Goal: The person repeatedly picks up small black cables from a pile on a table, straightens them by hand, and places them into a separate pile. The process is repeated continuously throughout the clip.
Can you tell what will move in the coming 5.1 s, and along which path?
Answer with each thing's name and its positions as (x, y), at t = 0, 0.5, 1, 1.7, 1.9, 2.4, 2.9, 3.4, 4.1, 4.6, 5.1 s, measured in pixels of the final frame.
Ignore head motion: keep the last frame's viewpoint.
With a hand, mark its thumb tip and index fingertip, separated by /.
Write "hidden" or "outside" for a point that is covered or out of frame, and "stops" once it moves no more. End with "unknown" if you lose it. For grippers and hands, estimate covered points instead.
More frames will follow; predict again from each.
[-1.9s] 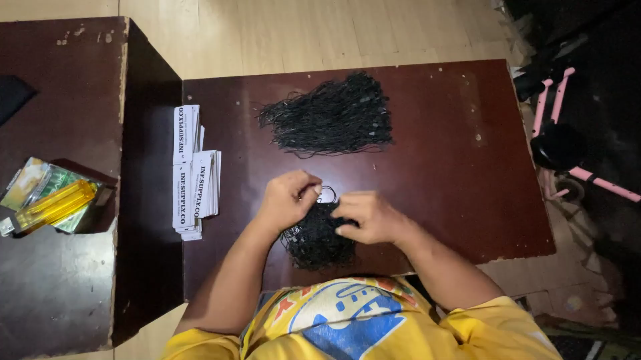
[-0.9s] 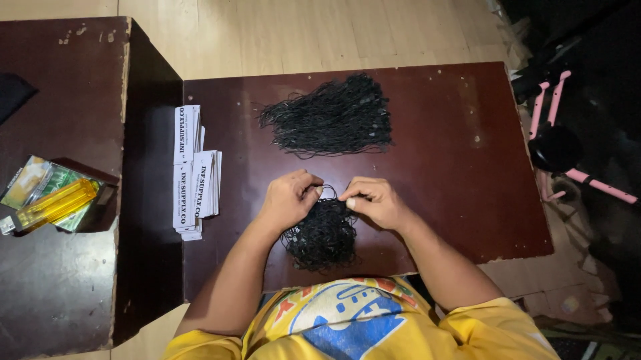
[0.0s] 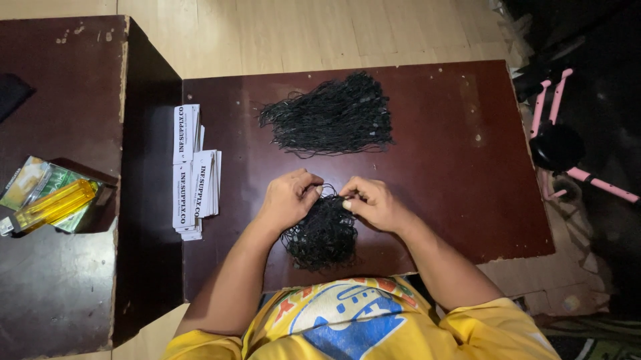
thin black cable: hidden hidden hidden hidden (343, 198) (353, 191) (355, 175) (353, 177) (362, 170) (357, 191) (335, 163)
left hand: (321, 189)/(321, 184) (321, 189)/(321, 184) (320, 190)/(321, 184) (323, 185)/(326, 179) (341, 201)/(339, 173) (341, 201)/(345, 206) (322, 196)/(322, 200) (316, 205)/(313, 207) (322, 197)/(326, 190) (341, 202)/(346, 203) (289, 166)/(284, 166)
right hand: (344, 202)/(343, 196) (350, 196)/(345, 194) (351, 194)/(348, 194) (350, 191)/(347, 191) (349, 195)/(349, 194) (364, 179)/(365, 181) (394, 152)/(391, 157) (388, 155)/(386, 157) (375, 169)/(373, 169) (368, 175)/(371, 176) (380, 160)/(383, 158)

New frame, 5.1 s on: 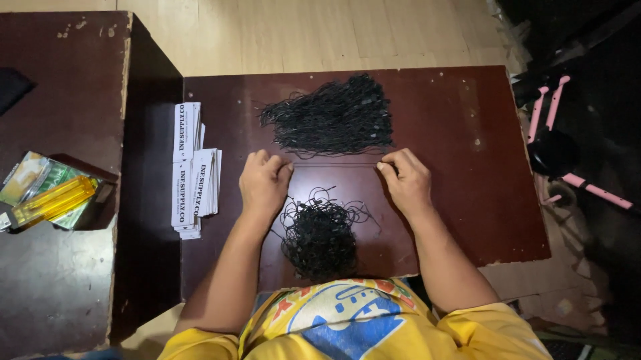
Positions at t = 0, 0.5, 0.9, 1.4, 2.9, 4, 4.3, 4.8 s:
left hand: (290, 167)/(285, 167) (295, 170)/(290, 171) (283, 174)/(283, 173) (295, 178)/(298, 167) (317, 198)/(315, 196) (324, 191)/(317, 192) (338, 199)/(337, 194) (335, 198)/(333, 191)
right hand: (381, 162)/(384, 160) (380, 167)/(384, 163) (395, 167)/(387, 165) (394, 170)/(383, 165) (342, 200)/(334, 198) stops

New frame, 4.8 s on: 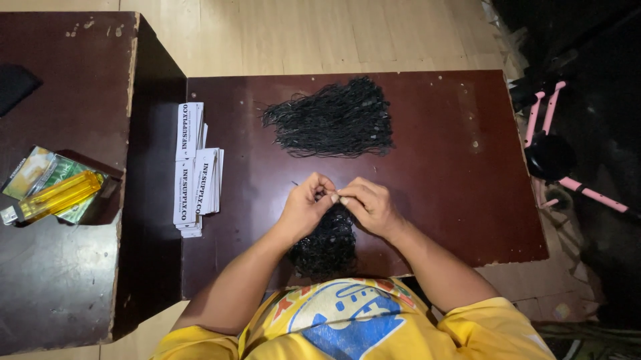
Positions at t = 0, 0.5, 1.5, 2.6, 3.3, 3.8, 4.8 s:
thin black cable: (337, 194) (345, 192) (343, 159) (340, 164) (341, 163) (339, 156) hidden
left hand: (336, 197)/(334, 190) (326, 202)/(333, 198) (291, 164)/(290, 165) (281, 169)/(287, 166) (291, 174)/(295, 167) (293, 172)/(293, 160) (305, 175)/(313, 164)
right hand: (342, 196)/(337, 193) (363, 185)/(363, 182) (398, 157)/(397, 155) (399, 164)/(396, 157) (394, 168)/(385, 167) (390, 166)/(386, 160) (358, 180)/(356, 164)

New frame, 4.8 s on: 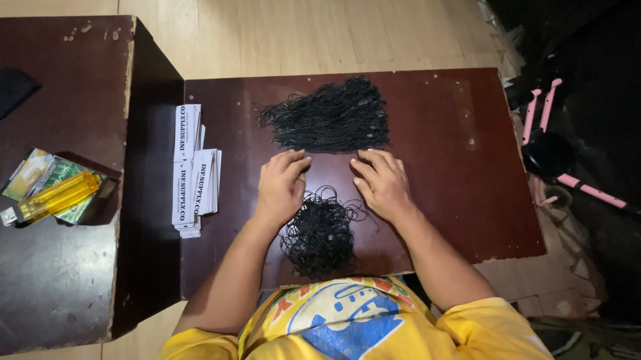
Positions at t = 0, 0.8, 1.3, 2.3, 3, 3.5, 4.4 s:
left hand: (302, 175)/(310, 163) (313, 182)/(306, 188) (335, 213)/(329, 203) (326, 194)/(330, 189) (328, 207)/(339, 179) (331, 204)/(343, 188) (334, 206)/(333, 206)
right hand: (355, 179)/(352, 163) (332, 217)/(334, 209) (342, 199)/(342, 198) (340, 201)/(340, 196) (338, 202)/(332, 198) (342, 195)/(344, 200) (343, 192)/(341, 190)

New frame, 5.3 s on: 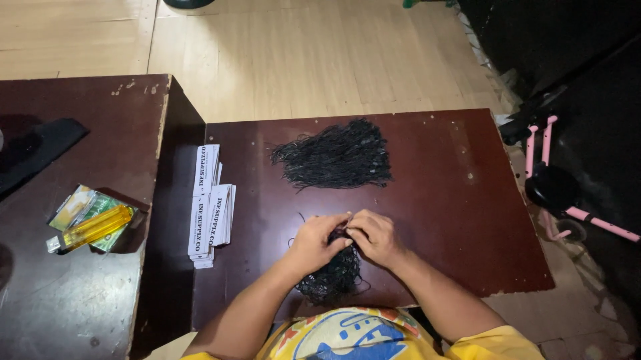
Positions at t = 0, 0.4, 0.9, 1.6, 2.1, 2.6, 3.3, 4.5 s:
thin black cable: (346, 229) (344, 224) (353, 223) (361, 211) (343, 195) (343, 205) (354, 212) (343, 200)
left hand: (350, 243)/(349, 216) (341, 232)/(339, 232) (340, 242)/(340, 244) (323, 226)/(324, 227) (296, 198)/(299, 201) (348, 244)/(347, 204) (323, 218)/(326, 215) (299, 204)/(298, 201)
right hand: (346, 228)/(345, 227) (352, 220)/(347, 218) (370, 205)/(368, 206) (405, 188)/(408, 184) (394, 192)/(395, 189) (350, 228)/(350, 232) (385, 197)/(384, 198) (391, 196)/(387, 191)

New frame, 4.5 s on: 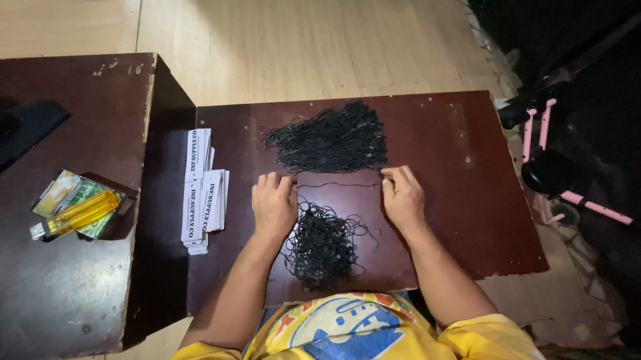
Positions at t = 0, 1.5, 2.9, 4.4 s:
left hand: (293, 189)/(292, 186) (320, 204)/(321, 202) (345, 224)/(341, 215) (338, 218)/(333, 220)
right hand: (387, 180)/(383, 175) (348, 220)/(344, 213) (345, 215)/(346, 218) (342, 217)/(342, 215)

